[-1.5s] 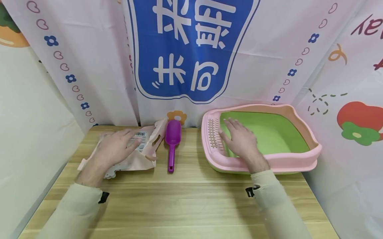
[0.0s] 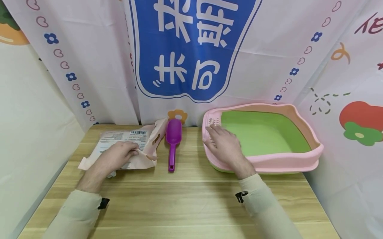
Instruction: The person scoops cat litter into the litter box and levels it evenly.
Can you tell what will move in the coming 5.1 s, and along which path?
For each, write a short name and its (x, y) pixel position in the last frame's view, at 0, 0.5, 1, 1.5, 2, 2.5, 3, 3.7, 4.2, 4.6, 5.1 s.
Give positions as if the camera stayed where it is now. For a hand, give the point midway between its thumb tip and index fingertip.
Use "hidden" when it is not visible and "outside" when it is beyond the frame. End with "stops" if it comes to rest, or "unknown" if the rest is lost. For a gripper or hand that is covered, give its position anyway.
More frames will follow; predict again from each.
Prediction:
pale pink cat litter bag: (126, 147) (130, 148) (130, 149) (131, 148) (131, 148) (130, 146) (129, 142) (127, 135) (126, 131) (126, 130) (129, 132)
white bag sealing clip: (111, 173) (121, 173) (122, 174) (124, 174) hidden hidden hidden hidden (101, 131) (102, 126) (111, 125)
left hand: (135, 154) (143, 151) (140, 149) (142, 154) (140, 159) (137, 156) (130, 153) (123, 135) (119, 127) (115, 125) (121, 125)
right hand: (200, 133) (194, 135) (193, 136) (192, 136) (193, 137) (192, 137) (191, 136) (180, 133) (170, 130) (163, 127) (151, 124)

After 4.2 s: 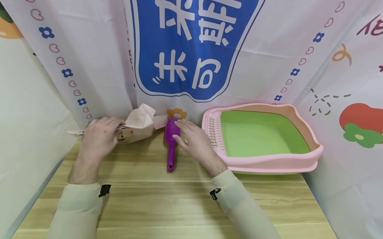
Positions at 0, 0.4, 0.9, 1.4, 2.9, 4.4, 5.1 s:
pale pink cat litter bag: (124, 130) (124, 129) (127, 131) (132, 133) (130, 137) stops
white bag sealing clip: (99, 129) (100, 125) (109, 124) (114, 126) (116, 130) (122, 128) (126, 134)
left hand: (117, 126) (113, 123) (119, 124) (125, 126) (127, 129) (118, 127) (123, 132)
right hand: (170, 129) (163, 126) (150, 124) (148, 125) (152, 129) (155, 131) (156, 131)

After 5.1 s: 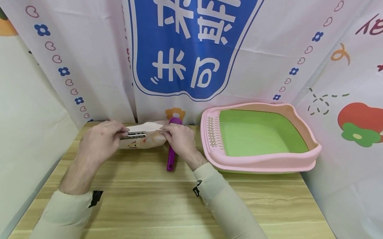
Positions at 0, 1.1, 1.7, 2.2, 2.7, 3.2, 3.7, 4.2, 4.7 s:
white bag sealing clip: (124, 133) (145, 158) (151, 170) (150, 176) (149, 177) (146, 182) stops
left hand: (121, 132) (144, 157) (150, 170) (150, 176) (147, 181) (149, 175) (144, 155) (138, 137) (137, 131)

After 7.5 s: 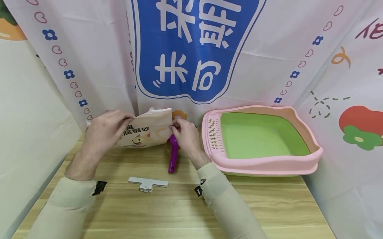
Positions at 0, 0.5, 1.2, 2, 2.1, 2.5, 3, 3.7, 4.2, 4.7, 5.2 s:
pale pink cat litter bag: (134, 131) (135, 132) (137, 134) (138, 138) (138, 138) (139, 139) (138, 139) (141, 131) (140, 131) (128, 131) (118, 133)
left hand: (128, 119) (130, 119) (134, 120) (141, 124) (140, 123) (142, 128) (138, 133) (132, 108) (123, 101) (109, 99) (88, 97)
right hand: (165, 126) (167, 116) (161, 115) (161, 121) (161, 121) (162, 122) (162, 123) (167, 122) (162, 123) (151, 125) (145, 121)

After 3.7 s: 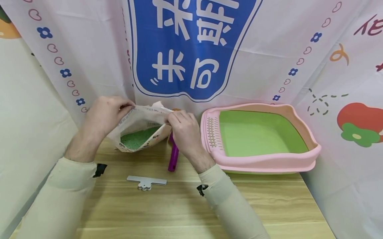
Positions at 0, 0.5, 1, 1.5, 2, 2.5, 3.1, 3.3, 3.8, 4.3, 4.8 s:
pale pink cat litter bag: (139, 129) (138, 130) (126, 130) (115, 132) (112, 131) (117, 131) (123, 132) (124, 133) (124, 133) stops
purple plastic scoop: (175, 142) (175, 142) (175, 142) (175, 142) (175, 142) (175, 142) (172, 139) (170, 139) (171, 139) (169, 139) (166, 138)
left hand: (130, 107) (120, 99) (106, 98) (85, 96) (85, 94) (91, 95) (100, 99) (99, 102) (101, 104) (104, 106) (106, 109)
right hand: (165, 120) (160, 122) (149, 124) (143, 120) (154, 127) (161, 141) (165, 149) (164, 151) (163, 152) (160, 152) (158, 153)

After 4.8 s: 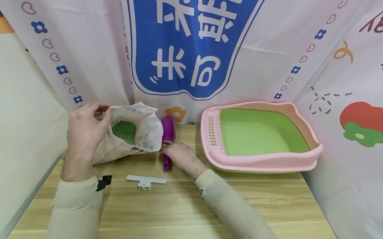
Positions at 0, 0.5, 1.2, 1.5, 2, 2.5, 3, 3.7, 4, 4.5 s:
pale pink cat litter bag: (126, 133) (126, 133) (126, 133) (126, 133) (126, 133) (126, 133) (127, 134) (129, 134) (132, 134) (138, 134)
purple plastic scoop: (168, 139) (169, 140) (174, 138) (176, 138) (178, 135) (179, 133) (181, 133) (186, 128) (188, 126) (193, 123)
left hand: (105, 107) (105, 108) (105, 108) (105, 108) (105, 108) (104, 108) (106, 109) (112, 111) (116, 112) (123, 114)
right hand: (158, 152) (159, 155) (161, 153) (164, 149) (168, 142) (172, 139) (174, 133) (180, 128) (184, 125) (190, 123)

